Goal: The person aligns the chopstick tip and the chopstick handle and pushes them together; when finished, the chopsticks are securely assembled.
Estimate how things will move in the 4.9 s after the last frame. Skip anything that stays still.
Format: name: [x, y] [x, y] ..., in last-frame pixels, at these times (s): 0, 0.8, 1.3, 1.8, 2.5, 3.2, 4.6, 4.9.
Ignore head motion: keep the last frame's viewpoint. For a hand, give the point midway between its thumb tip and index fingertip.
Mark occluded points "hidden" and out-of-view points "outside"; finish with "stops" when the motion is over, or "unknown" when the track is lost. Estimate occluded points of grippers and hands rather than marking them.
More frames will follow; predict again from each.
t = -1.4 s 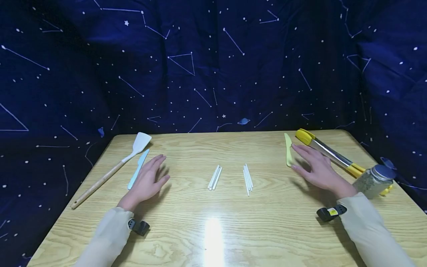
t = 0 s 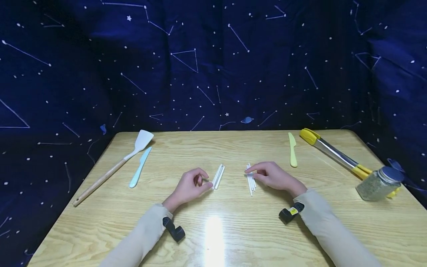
white chopstick handle: [217, 175] [220, 177] [219, 173] [221, 172] [220, 174] [221, 175] [233, 201] [242, 209]
white chopstick tip: hidden [251, 181] [246, 181] [248, 166] [243, 168] [243, 169] [245, 171] [243, 173]
left hand: [214, 181] [217, 184] [216, 180] [215, 177] [216, 176] [217, 178] [242, 186] [251, 189]
right hand: [254, 174] [253, 178] [255, 178] [256, 167] [255, 168] [254, 169] [251, 159] [244, 163]

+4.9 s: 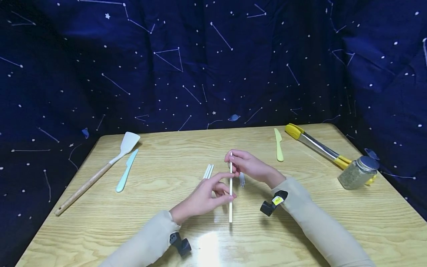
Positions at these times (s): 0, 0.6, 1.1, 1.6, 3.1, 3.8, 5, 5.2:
white chopstick handle: [231, 205] [225, 206] [198, 195] [179, 193] [161, 189] stops
white chopstick tip: [231, 170] [224, 172] [196, 164] [179, 169] [163, 166] stops
white chopstick tip: hidden hidden hidden hidden [241, 177] [244, 167] [249, 164] [250, 164]
left hand: [239, 186] [231, 188] [204, 181] [184, 180] [169, 179] [173, 171] [203, 183] [205, 184]
right hand: [232, 160] [229, 159] [241, 170] [242, 173] [247, 176] [251, 168] [255, 164] [255, 165]

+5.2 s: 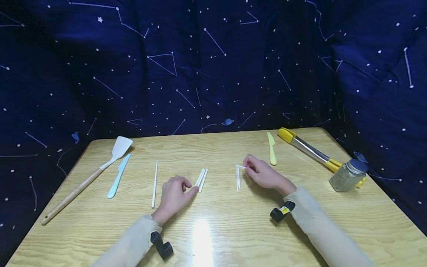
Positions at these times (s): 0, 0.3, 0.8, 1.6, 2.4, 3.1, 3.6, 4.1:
white chopstick handle: [199, 178] [198, 179] [195, 177] [198, 173] [206, 179] [209, 179] [210, 182] [212, 182]
white chopstick tip: [244, 168] [244, 167] [244, 168] [242, 168] [230, 172] [233, 173] stops
left hand: [199, 188] [198, 188] [193, 184] [192, 178] [199, 182] [202, 184] [204, 185] [205, 186]
right hand: [249, 168] [249, 168] [249, 169] [245, 168] [235, 173] stops

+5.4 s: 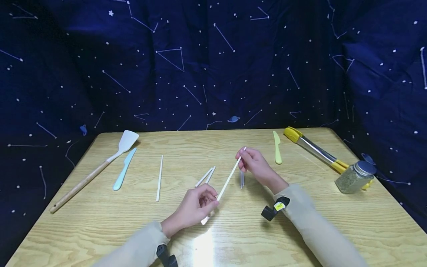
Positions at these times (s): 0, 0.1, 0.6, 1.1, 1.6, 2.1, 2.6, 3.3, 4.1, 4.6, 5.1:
white chopstick handle: [223, 190] [226, 191] [227, 200] [228, 207] [215, 200] [200, 191] [189, 191] [188, 193] [169, 186] [164, 187] [165, 187]
white chopstick tip: [237, 163] [237, 162] [233, 167] [228, 172] [217, 167] [197, 161] [189, 165] [188, 168] [166, 165] [163, 165] [163, 165]
white chopstick tip: hidden hidden hidden hidden hidden hidden hidden hidden [242, 181] [239, 181] [243, 169]
left hand: [223, 200] [226, 198] [233, 183] [234, 190] [221, 186] [203, 179] [191, 179] [192, 183] [172, 177] [167, 177] [172, 174]
right hand: [242, 156] [242, 156] [235, 160] [230, 165] [231, 165] [242, 179] [243, 182] [243, 183] [245, 184] [244, 180] [245, 169]

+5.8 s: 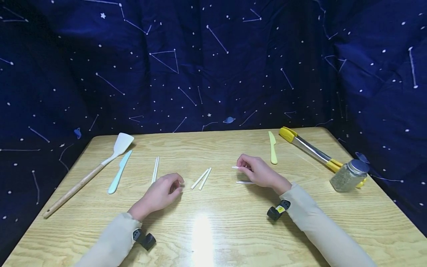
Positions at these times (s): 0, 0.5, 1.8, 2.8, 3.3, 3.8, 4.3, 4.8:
white chopstick handle: [199, 179] [199, 179] [209, 176] [213, 180] [210, 180] [210, 178] [214, 174] [220, 192]
white chopstick tip: [240, 168] [241, 169] [236, 171] [233, 176] [230, 174] [232, 172] [240, 161] [237, 165]
left hand: [187, 185] [197, 188] [203, 183] [206, 185] [205, 184] [204, 182] [208, 183] [219, 192]
right hand: [242, 168] [244, 170] [238, 172] [237, 177] [234, 174] [235, 172] [247, 153] [241, 158]

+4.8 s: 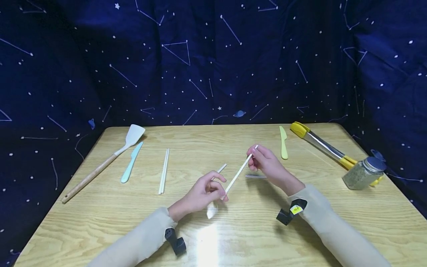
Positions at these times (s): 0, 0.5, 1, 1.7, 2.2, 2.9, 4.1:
white chopstick handle: [230, 185] [232, 204] [231, 203] [200, 187] [193, 185] [193, 185] [182, 183]
white chopstick tip: [248, 159] [237, 167] [235, 167] [199, 155] [193, 160] [197, 162] [186, 161]
left hand: [229, 186] [242, 186] [240, 186] [207, 172] [198, 173] [200, 177] [190, 177]
right hand: [252, 153] [239, 159] [237, 158] [251, 159] [256, 166] [259, 175] [265, 179]

